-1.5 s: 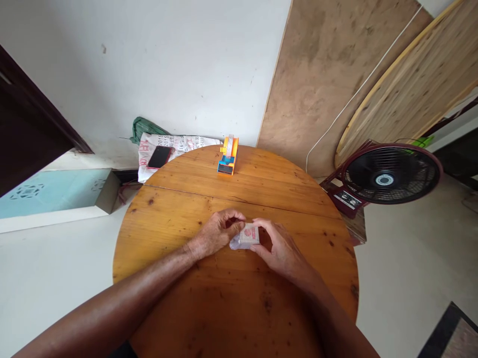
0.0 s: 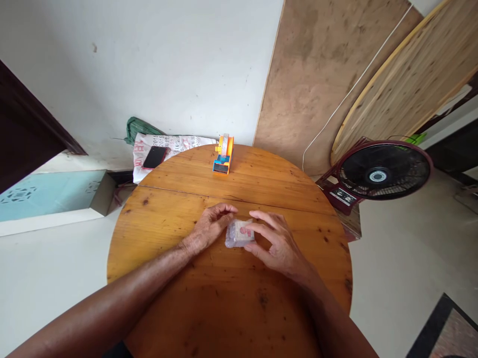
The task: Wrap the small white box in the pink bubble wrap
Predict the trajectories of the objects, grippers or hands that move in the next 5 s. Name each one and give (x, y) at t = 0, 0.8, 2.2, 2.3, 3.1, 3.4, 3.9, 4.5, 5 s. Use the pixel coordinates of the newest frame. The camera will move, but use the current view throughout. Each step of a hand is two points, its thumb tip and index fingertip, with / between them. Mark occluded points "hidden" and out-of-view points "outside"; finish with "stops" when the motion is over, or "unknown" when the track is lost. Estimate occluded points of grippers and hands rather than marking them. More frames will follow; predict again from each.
left hand: (238, 215)/(237, 214) (235, 214)/(234, 213) (248, 224)/(241, 206) (248, 225)/(240, 206) (238, 214)/(237, 206) (246, 223)/(243, 213) (247, 226)/(243, 213) (238, 218)/(238, 210) (231, 210)/(230, 205)
right hand: (249, 243)/(245, 229) (251, 242)/(246, 230) (249, 244)/(246, 215) (248, 244)/(245, 217) (254, 241)/(248, 229) (252, 243)/(244, 234) (257, 241)/(248, 234) (259, 235)/(252, 229) (267, 225)/(268, 231)

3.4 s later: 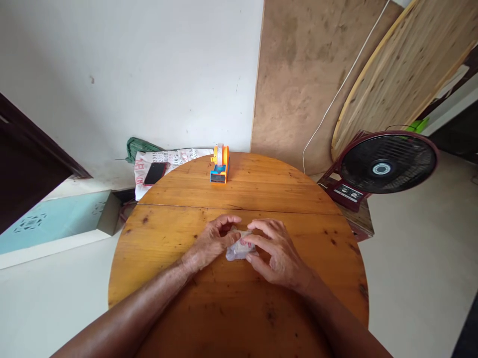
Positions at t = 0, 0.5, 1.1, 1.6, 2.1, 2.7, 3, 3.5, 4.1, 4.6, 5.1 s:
left hand: (245, 234)/(242, 223) (245, 237)/(241, 223) (236, 229)/(237, 220) (228, 221)/(228, 216) (233, 225)/(231, 220) (236, 230)/(235, 225) (235, 228)/(234, 224) (235, 221)/(231, 219) (234, 223)/(231, 223) (241, 234)/(241, 230) (241, 242)/(243, 234)
right hand: (252, 254)/(244, 245) (256, 252)/(247, 245) (259, 245)/(251, 239) (266, 234)/(267, 240) (258, 246)/(251, 226) (258, 240)/(253, 237) (259, 239)/(253, 238) (268, 232)/(265, 236) (261, 239)/(258, 235) (250, 252)/(244, 227) (248, 250)/(244, 249)

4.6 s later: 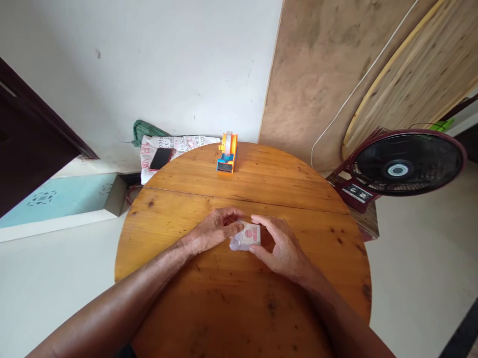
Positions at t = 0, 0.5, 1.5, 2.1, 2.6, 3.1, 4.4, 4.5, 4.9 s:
small white box with red logo: (250, 236) (249, 245) (250, 245) (249, 244) (249, 243) (250, 243) (250, 257) stops
pink bubble wrap sheet: (246, 237) (245, 246) (245, 245) (245, 245) (246, 242) (246, 243) (251, 241) stops
left hand: (248, 225)/(248, 221) (248, 234)/(249, 225) (244, 224)/(244, 222) (245, 224)/(244, 222) (242, 220)/(242, 217) (244, 223)/(244, 223) (252, 233)/(249, 219) (252, 234)/(250, 216) (252, 241)/(251, 205)
right hand: (255, 244)/(251, 219) (254, 241)/(250, 240) (255, 242)/(252, 238) (264, 232)/(259, 227) (267, 227)/(262, 230) (262, 225)/(252, 230) (279, 218)/(274, 215) (272, 226)/(265, 220) (250, 248)/(247, 231)

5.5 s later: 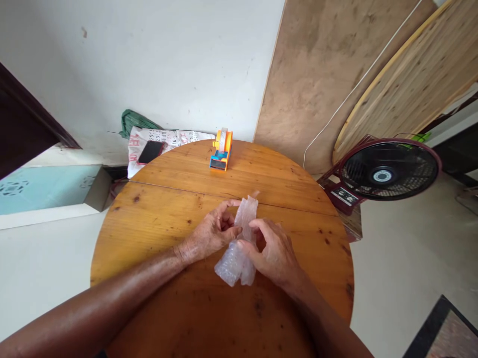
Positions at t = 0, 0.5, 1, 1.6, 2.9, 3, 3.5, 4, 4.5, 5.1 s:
small white box with red logo: (240, 259) (241, 261) (241, 261) (240, 251) (243, 241) (244, 236) stops
pink bubble wrap sheet: (240, 244) (241, 243) (241, 244) (245, 232) (242, 221) (244, 216) (242, 215) (241, 217) (243, 218) (235, 232)
left hand: (247, 228)/(243, 207) (243, 218)/(240, 219) (240, 213)/(234, 228) (230, 202)/(221, 218) (220, 200)/(213, 207) (219, 198)/(212, 204) (214, 196)/(211, 189) (225, 216)/(230, 203) (230, 229)/(236, 216) (221, 276)/(250, 268)
right hand: (242, 241)/(248, 232) (263, 228)/(261, 233) (261, 225)/(257, 230) (269, 215)/(269, 222) (275, 207)/(274, 214) (277, 205)/(274, 212) (274, 208)/(276, 200) stops

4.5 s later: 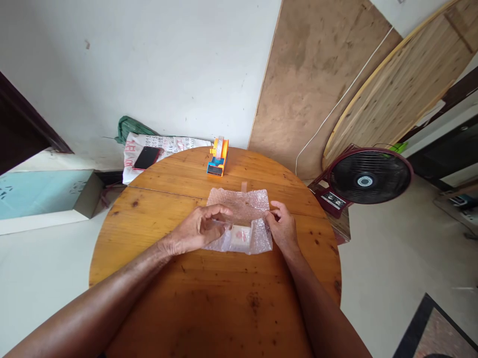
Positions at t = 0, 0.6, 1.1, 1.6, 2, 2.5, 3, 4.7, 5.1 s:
small white box with red logo: (240, 237) (240, 237) (240, 237) (240, 237) (240, 237) (240, 237) (240, 237) (239, 237) (278, 213)
pink bubble wrap sheet: (239, 221) (232, 233) (236, 243) (236, 242) (236, 242) (235, 242) (235, 242) (230, 244) (230, 244)
left hand: (227, 230)/(233, 218) (220, 274)/(246, 266) unknown
right hand: (267, 212)/(270, 203) (268, 213)/(269, 204) (268, 216)/(270, 204) (270, 217)/(269, 206) (270, 217)/(270, 207) (272, 216)/(270, 206) (272, 216)/(270, 207) (241, 250)/(233, 224) (281, 219)/(285, 200)

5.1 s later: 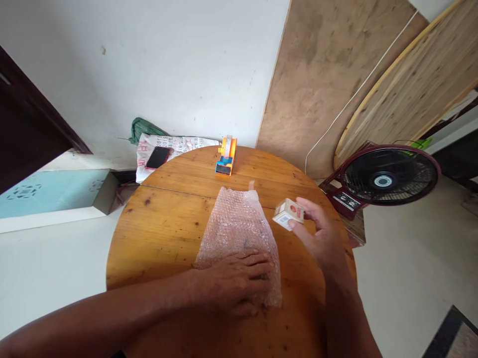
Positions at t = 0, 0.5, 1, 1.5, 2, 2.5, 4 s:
small white box with red logo: (289, 214) (304, 221) stops
left hand: (258, 314)/(271, 292) (258, 305)/(271, 281) (262, 306)/(276, 279) (239, 239)/(239, 215) (236, 235)/(232, 214) (247, 263)/(256, 234) (243, 267)/(255, 235)
right hand: (292, 220)/(296, 200) (282, 228)/(274, 221) (258, 223)/(255, 209) (257, 227)/(256, 209) (267, 224)/(263, 209) (270, 222)/(263, 209) (275, 223)/(266, 209)

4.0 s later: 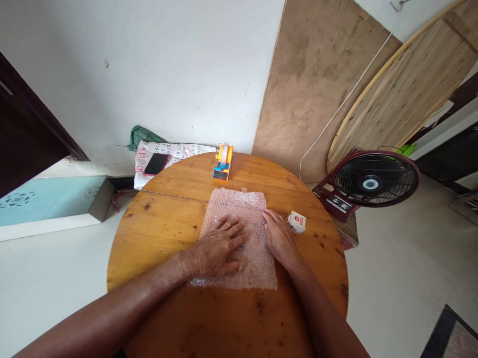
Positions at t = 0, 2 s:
small white box with red logo: (297, 222) (220, 223)
pink bubble wrap sheet: (236, 239) (222, 234)
left hand: (240, 268)/(251, 236) (235, 265)/(246, 247)
right hand: (269, 225)/(261, 212) (218, 231)/(218, 217)

